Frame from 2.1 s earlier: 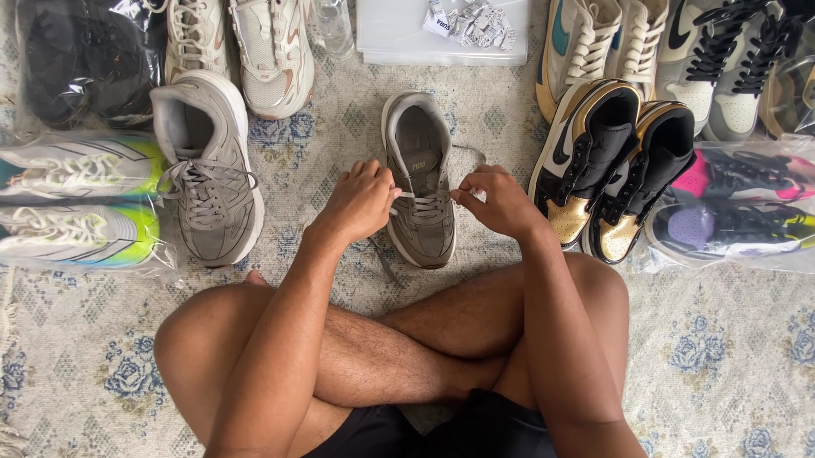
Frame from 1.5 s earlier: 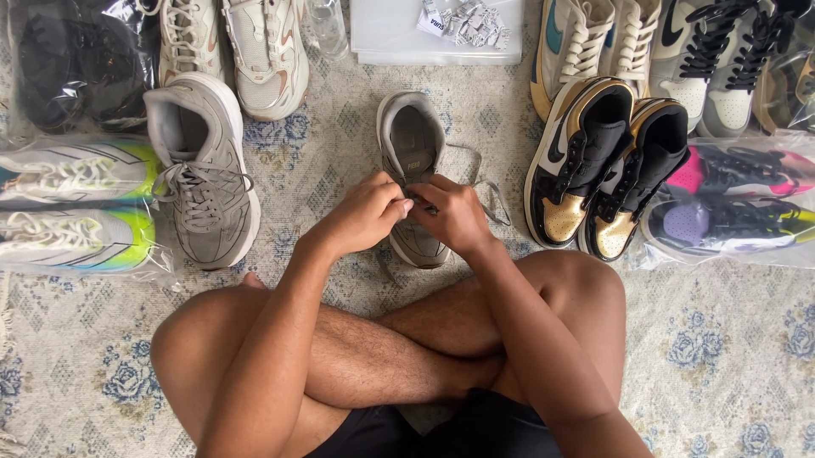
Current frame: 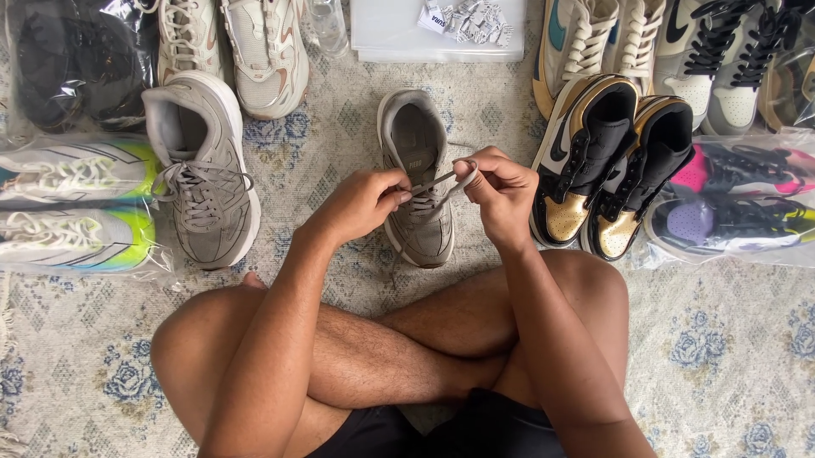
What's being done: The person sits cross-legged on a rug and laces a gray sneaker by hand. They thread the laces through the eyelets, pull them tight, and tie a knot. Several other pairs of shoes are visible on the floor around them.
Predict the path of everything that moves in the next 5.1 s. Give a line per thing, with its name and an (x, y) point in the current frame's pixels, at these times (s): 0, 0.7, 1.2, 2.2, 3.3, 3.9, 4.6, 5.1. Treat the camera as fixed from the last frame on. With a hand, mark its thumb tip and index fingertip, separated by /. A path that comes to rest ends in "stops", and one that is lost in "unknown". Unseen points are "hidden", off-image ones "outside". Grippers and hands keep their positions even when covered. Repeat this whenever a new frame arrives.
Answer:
left hand: (401, 199)/(406, 194) (377, 216)/(385, 213) (429, 191)/(432, 196) (341, 272)/(344, 266) (398, 175)/(392, 181) (411, 204)/(400, 202) (403, 207)/(398, 207) (394, 210)/(390, 206)
right hand: (459, 164)/(460, 170) (485, 149)/(479, 157) (441, 168)/(441, 182) (488, 146)/(477, 149) (545, 174)/(539, 194) (432, 192)/(450, 196) (438, 206)/(446, 203) (454, 208)/(459, 206)

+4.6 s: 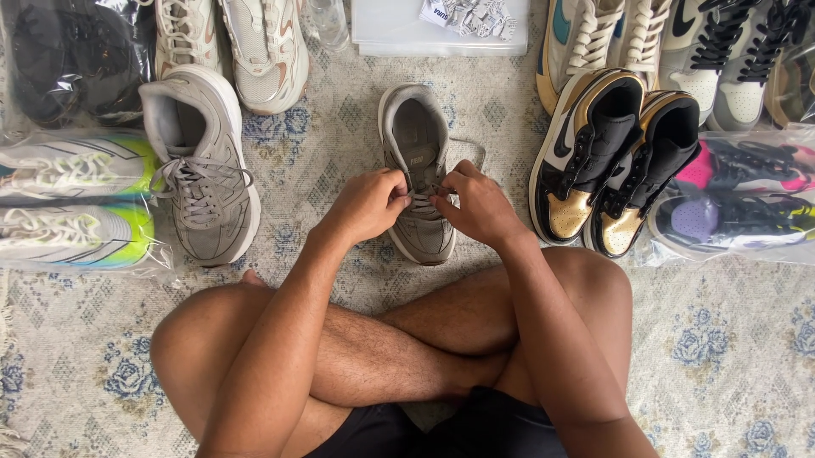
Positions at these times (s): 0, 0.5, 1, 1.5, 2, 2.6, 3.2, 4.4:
left hand: (403, 204)/(398, 204) (394, 207)/(390, 202) (387, 175)/(380, 148) (410, 163)/(414, 148) (414, 162)/(412, 151) (421, 178)/(417, 168) (414, 173)/(412, 173) (419, 181)/(416, 173)
right hand: (439, 203)/(447, 200) (455, 205)/(461, 203) (437, 178)/(453, 178) (425, 174)/(426, 159) (426, 171)/(420, 148) (427, 174)/(419, 149) (429, 180)/(423, 159) (427, 171)/(422, 151)

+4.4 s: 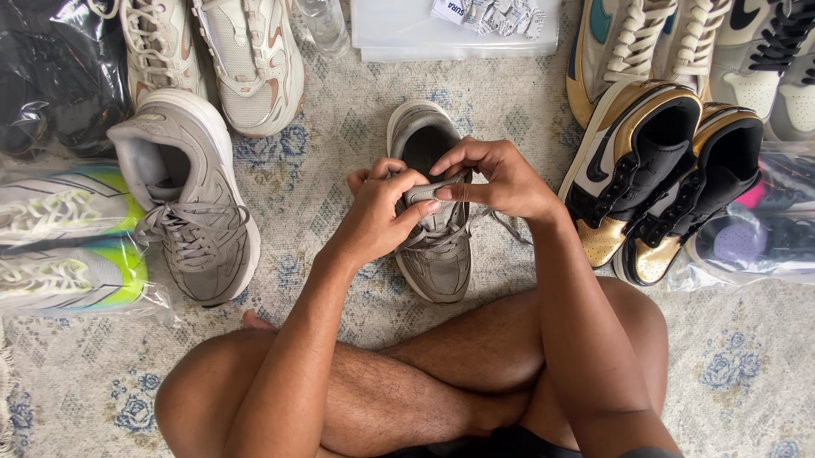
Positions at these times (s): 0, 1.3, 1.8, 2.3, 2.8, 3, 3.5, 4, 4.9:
left hand: (431, 205)/(427, 196) (431, 203)/(429, 182) (441, 209)/(442, 174) (432, 212)/(438, 169) (401, 260)/(407, 212) (381, 263)/(384, 222) (409, 224)/(421, 196) (429, 194)/(432, 171) (392, 208)/(402, 173)
right hand: (440, 199)/(434, 174) (468, 171)/(466, 164) (447, 173)/(447, 165) (452, 165)/(453, 161) (454, 169)/(455, 161) (450, 173)/(450, 166) stops

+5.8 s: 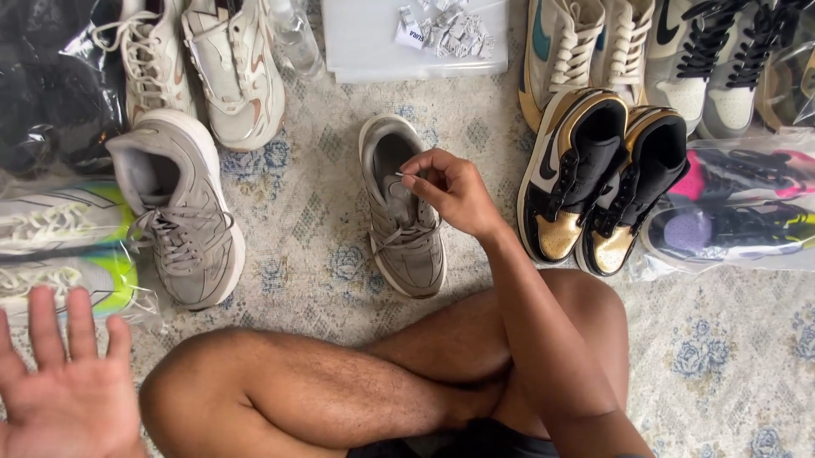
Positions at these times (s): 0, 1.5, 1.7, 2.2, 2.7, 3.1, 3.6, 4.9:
gray shoelace: (411, 233) (406, 227) (402, 226) (406, 228) (429, 217) (438, 239) (421, 224) (407, 235)
left hand: outside (384, 191)/(392, 183) (382, 190)/(397, 183) (386, 195)/(395, 179) (447, 223)/(453, 182) (419, 228)/(429, 238) (328, 268)/(338, 277) (279, 307)/(290, 320)
right hand: (407, 180)/(406, 175) (410, 167)/(405, 167) (406, 170)/(404, 169) (409, 163)/(410, 161) (446, 176)/(450, 172) (459, 182)/(460, 161) (450, 188)/(453, 180) (469, 173)/(473, 165)

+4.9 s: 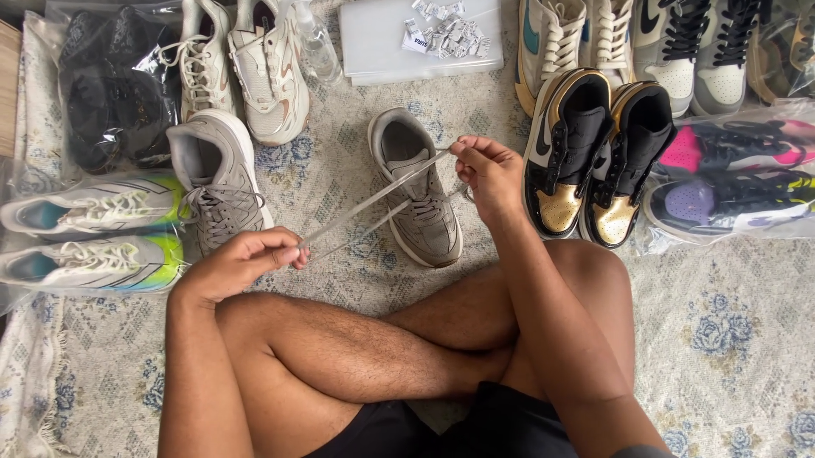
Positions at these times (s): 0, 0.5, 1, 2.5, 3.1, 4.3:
gray shoelace: (405, 196) (406, 187) (408, 205) (401, 208) (408, 214) (402, 225)
left hand: (295, 253)/(303, 266) (288, 226)/(298, 220) (314, 235)/(322, 202) (322, 226)/(323, 212) (315, 254)/(319, 243) (373, 242)/(377, 244)
right hand: (458, 145)/(463, 140) (481, 134)/(485, 130) (497, 128)/(481, 134) (424, 201)/(427, 214) (454, 202)/(457, 211) (414, 225)/(416, 228)

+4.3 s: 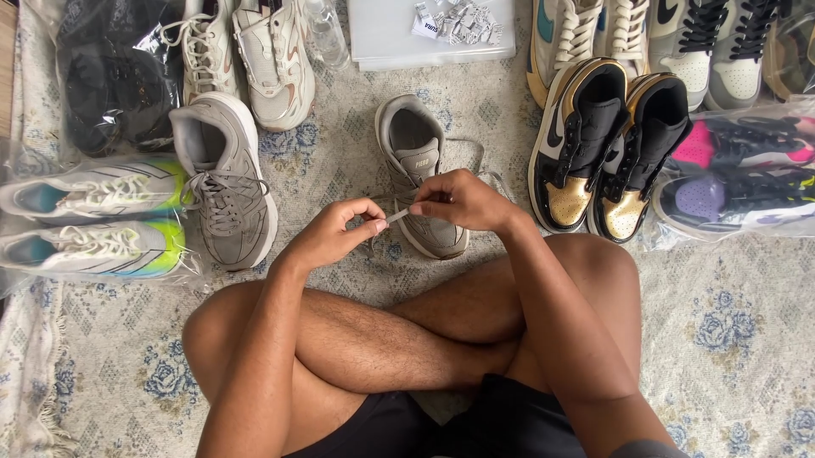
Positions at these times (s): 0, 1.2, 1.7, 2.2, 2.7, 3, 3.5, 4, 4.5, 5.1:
gray shoelace: (407, 212) (409, 207) (421, 199) (423, 205) (423, 206) (424, 209) (425, 213) (423, 214) (424, 214) (422, 207)
left hand: (378, 229)/(382, 230) (397, 209)/(398, 206) (399, 197)/(400, 199) (403, 204)/(400, 210) (405, 205)/(406, 207) (405, 207)/(404, 211) (404, 212)/(400, 212) (407, 214)/(408, 208) (407, 210)/(407, 210) (410, 205)/(411, 200)
right hand: (420, 212)/(422, 215) (412, 210)/(407, 205) (418, 169)/(414, 147) (416, 167)/(413, 154) (417, 166)/(415, 161) stops

